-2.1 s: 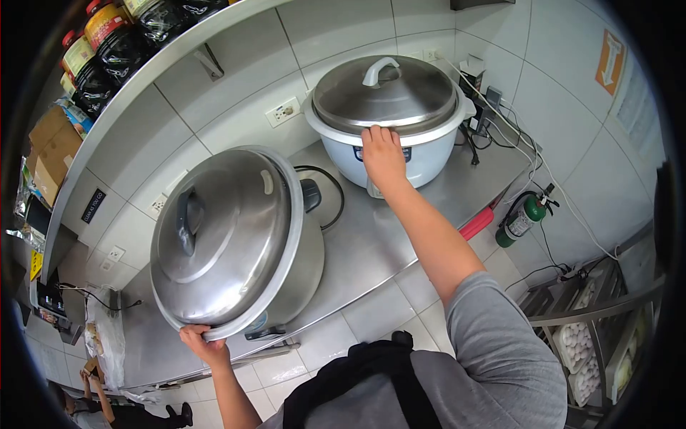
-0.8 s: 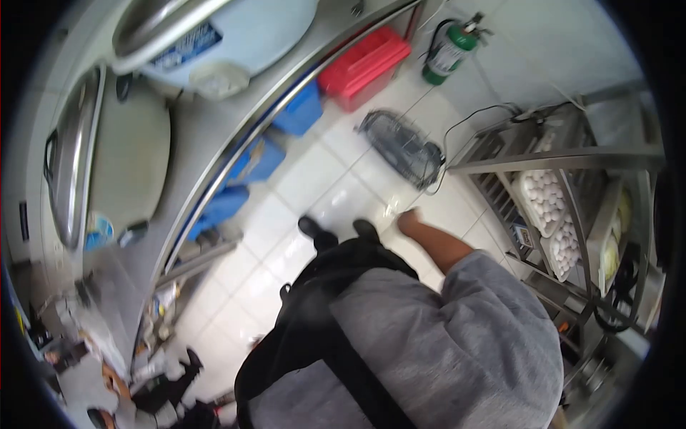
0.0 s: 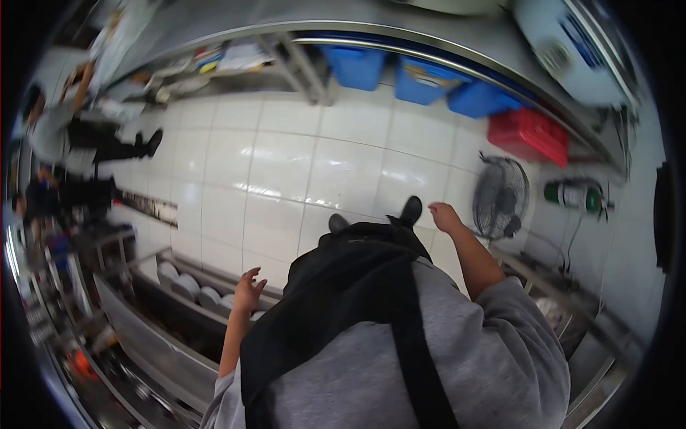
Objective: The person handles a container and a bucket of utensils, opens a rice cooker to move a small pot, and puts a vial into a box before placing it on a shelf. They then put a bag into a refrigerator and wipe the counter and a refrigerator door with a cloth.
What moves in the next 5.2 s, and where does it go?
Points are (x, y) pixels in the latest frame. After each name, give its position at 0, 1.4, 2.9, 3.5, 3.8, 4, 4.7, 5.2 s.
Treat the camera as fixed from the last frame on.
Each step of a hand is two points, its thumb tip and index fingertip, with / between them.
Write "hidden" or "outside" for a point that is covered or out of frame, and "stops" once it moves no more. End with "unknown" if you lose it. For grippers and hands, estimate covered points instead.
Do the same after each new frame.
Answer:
large clear plastic bag: (120, 38) (120, 38) (136, 51) (129, 55) (142, 49) (145, 51) (132, 36) (120, 32)
left hand: (264, 279)/(258, 265) (203, 267)/(204, 267) (107, 160)/(107, 159) (96, 59)/(97, 55) (107, 53)/(109, 48) (109, 53)/(111, 44) (102, 49)/(102, 42) (103, 70)/(104, 66)
right hand: (431, 207)/(428, 205) (255, 110)/(256, 107) (111, 79)/(117, 71) (87, 85)/(89, 83) (101, 73)/(103, 70) (101, 75)/(103, 70) (99, 57)/(102, 53) (82, 40)/(83, 36)

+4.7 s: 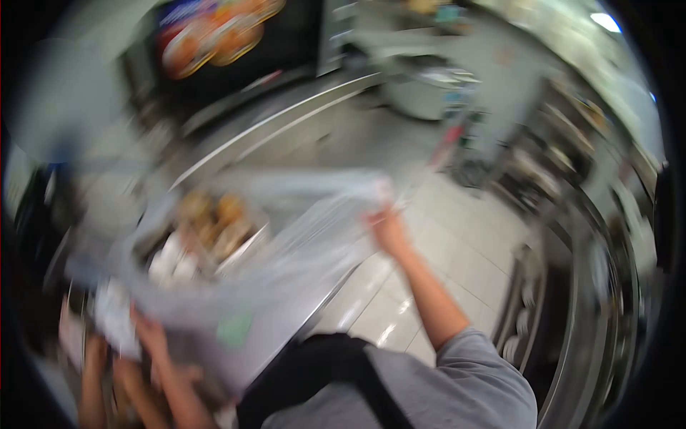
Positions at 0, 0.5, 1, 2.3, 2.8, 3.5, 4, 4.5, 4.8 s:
large clear plastic bag: (252, 247) (233, 239) (245, 239) (235, 230) stops
green cloth: (234, 328) (234, 308) (193, 343) (375, 202) (260, 180) (421, 145) (442, 136) (418, 151) (414, 139)
left hand: (152, 315)/(136, 300) (244, 326)/(243, 317) (226, 346)/(202, 336) (394, 219)/(386, 199) (284, 176)/(268, 174) (433, 156)/(425, 142) (444, 144)/(447, 135) (425, 140)/(423, 140) (425, 141)/(421, 130)
right hand: (360, 217)/(372, 204) (304, 173)/(290, 166) (315, 160)/(301, 153) (434, 295)/(437, 278) (473, 268)/(468, 263) (491, 250)/(484, 249) (485, 227)/(488, 229) (489, 242)/(491, 246) (487, 245)/(488, 249)

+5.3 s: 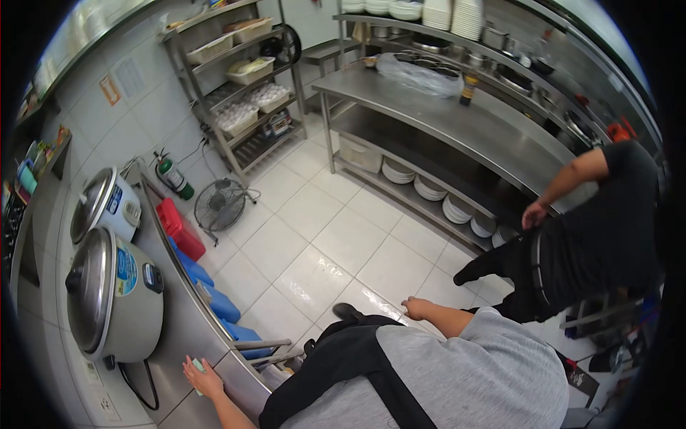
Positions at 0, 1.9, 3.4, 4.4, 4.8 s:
green cloth: (198, 371) hidden (248, 428) hidden hidden

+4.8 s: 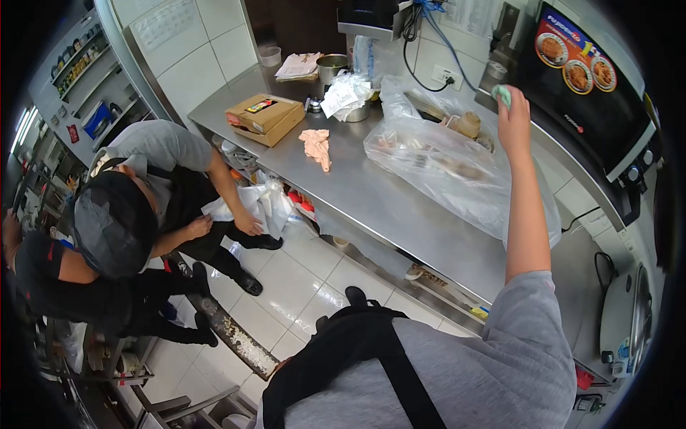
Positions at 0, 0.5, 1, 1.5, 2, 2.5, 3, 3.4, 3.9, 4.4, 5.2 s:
green cloth: (502, 95) (328, 136) (335, 131) (362, 135) (448, 242) (458, 267) (385, 224) (379, 236) hidden hidden hidden
pale orange cloth: (316, 147) (315, 145) (308, 127) (338, 133) (415, 236) (452, 232) (356, 203) (355, 206) (261, 302) (170, 289) (161, 237)
left hand: (293, 366)/(288, 359) (276, 339)/(271, 335) (281, 332)/(274, 327) (274, 332)/(268, 328) (258, 334)/(255, 328) (257, 370)/(253, 363) (279, 405)/(273, 401) (286, 426)/(282, 425) (157, 414)/(146, 410) (137, 388)/(127, 385) (104, 288)/(101, 281)
right hand: (499, 100)/(503, 88) (326, 138)/(329, 127) (301, 125)/(307, 115) (330, 132)/(330, 126) (417, 250)/(414, 231) (434, 238)/(445, 229) (352, 225)/(340, 210) (346, 227)/(339, 217) (241, 308)/(237, 306) (150, 293)/(149, 290) (140, 231)/(147, 217)

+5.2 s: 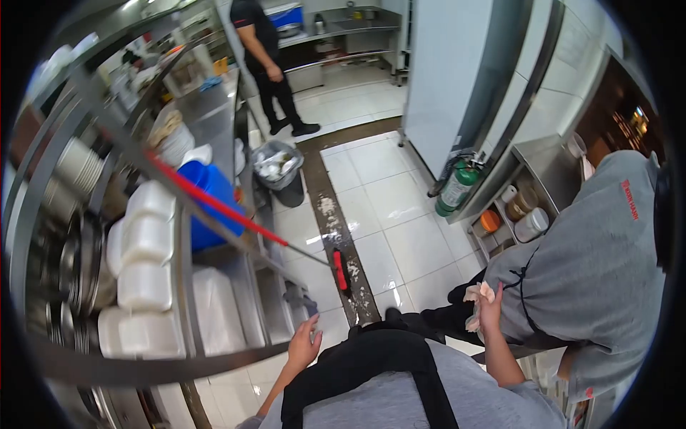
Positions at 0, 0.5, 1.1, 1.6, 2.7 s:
green cloth: hidden hidden hidden (429, 104) (421, 85)
pale orange cloth: (478, 301) (466, 211) outside (419, 99) (411, 95)
left hand: (321, 332)/(316, 315) (344, 268)/(337, 254) (332, 275)/(325, 275) (344, 178)/(340, 176) (363, 211)/(358, 214)
right hand: (481, 293)/(500, 279) (464, 200)/(463, 197) outside (423, 107)/(420, 99) (415, 98)/(410, 96)

